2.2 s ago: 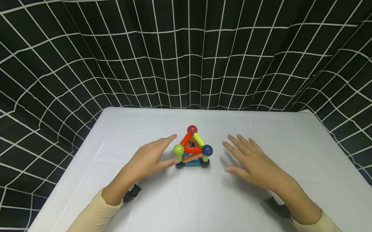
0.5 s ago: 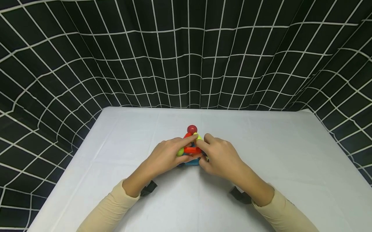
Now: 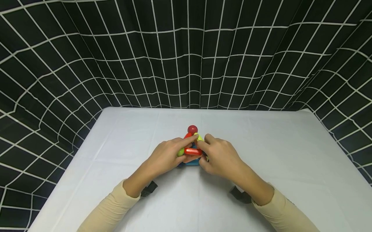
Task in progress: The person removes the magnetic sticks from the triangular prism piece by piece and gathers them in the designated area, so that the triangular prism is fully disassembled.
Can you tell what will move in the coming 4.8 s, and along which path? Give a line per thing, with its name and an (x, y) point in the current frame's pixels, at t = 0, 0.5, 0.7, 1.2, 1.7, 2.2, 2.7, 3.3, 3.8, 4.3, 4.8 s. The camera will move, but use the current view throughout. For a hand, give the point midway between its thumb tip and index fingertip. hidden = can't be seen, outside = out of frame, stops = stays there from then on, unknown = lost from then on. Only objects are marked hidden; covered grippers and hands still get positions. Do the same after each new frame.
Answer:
dark blue magnetic ball: hidden hidden hidden hidden (213, 147) (220, 135) (221, 131) (221, 129) (219, 128) (220, 132) (220, 133)
right hand: (208, 154) (207, 154) (207, 154) (207, 154) (212, 149) (220, 137) (219, 131) (220, 128) (220, 129) (221, 132) (221, 133)

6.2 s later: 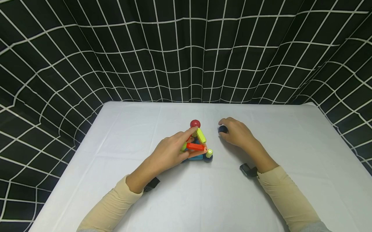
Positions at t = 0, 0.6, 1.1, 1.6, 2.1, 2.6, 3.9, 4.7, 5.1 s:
lime green magnetic stick: (201, 135) (201, 135) (200, 133) (206, 130) (206, 129) (208, 129) (213, 130) (221, 136) (227, 138)
right hand: (224, 129) (224, 124) (204, 134) (208, 131) (203, 130) (207, 130) (210, 132) (222, 138) (228, 140)

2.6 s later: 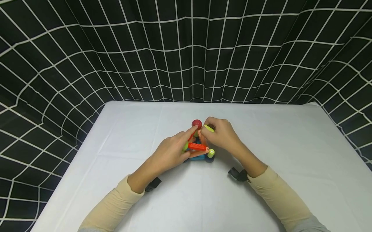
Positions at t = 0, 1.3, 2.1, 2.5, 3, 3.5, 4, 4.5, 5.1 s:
lime green magnetic stick: (209, 129) (214, 130) (222, 136) (229, 138) stops
right hand: (208, 131) (212, 132) (224, 138) (230, 140) (234, 140) stops

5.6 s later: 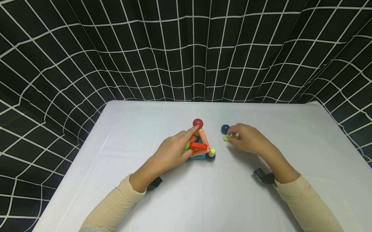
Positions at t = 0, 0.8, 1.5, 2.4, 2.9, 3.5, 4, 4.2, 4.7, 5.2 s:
lime green magnetic stick: (212, 152) (216, 151) (218, 154) (219, 153) (222, 151) (229, 147) (235, 146) (234, 146) (233, 146) (230, 146)
right hand: (233, 139) (217, 154) (220, 156) (220, 156) (223, 153) (229, 150) (235, 149) stops

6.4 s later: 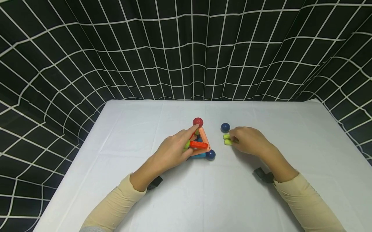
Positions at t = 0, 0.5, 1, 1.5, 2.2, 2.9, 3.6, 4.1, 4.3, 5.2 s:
red magnetic stick: (199, 144) (199, 144) (199, 144) (199, 144) (200, 145) (197, 144) (201, 143) (217, 149) (220, 151) (231, 160)
right hand: (238, 144) (237, 143) (236, 143) (225, 141) (200, 149) (195, 147) (197, 145) (213, 151) (216, 153) (234, 163)

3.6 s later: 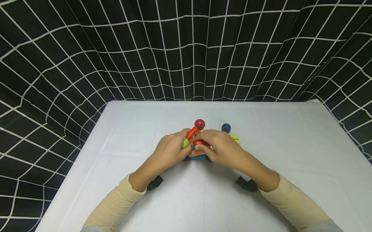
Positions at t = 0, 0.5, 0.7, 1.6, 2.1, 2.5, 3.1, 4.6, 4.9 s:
red magnetic stick: (202, 143) (218, 149) (221, 151) (232, 161) (233, 161) stops
right hand: (198, 145) (213, 151) (217, 153) (235, 164) (236, 164) (235, 162) (235, 161) (197, 160) (197, 162)

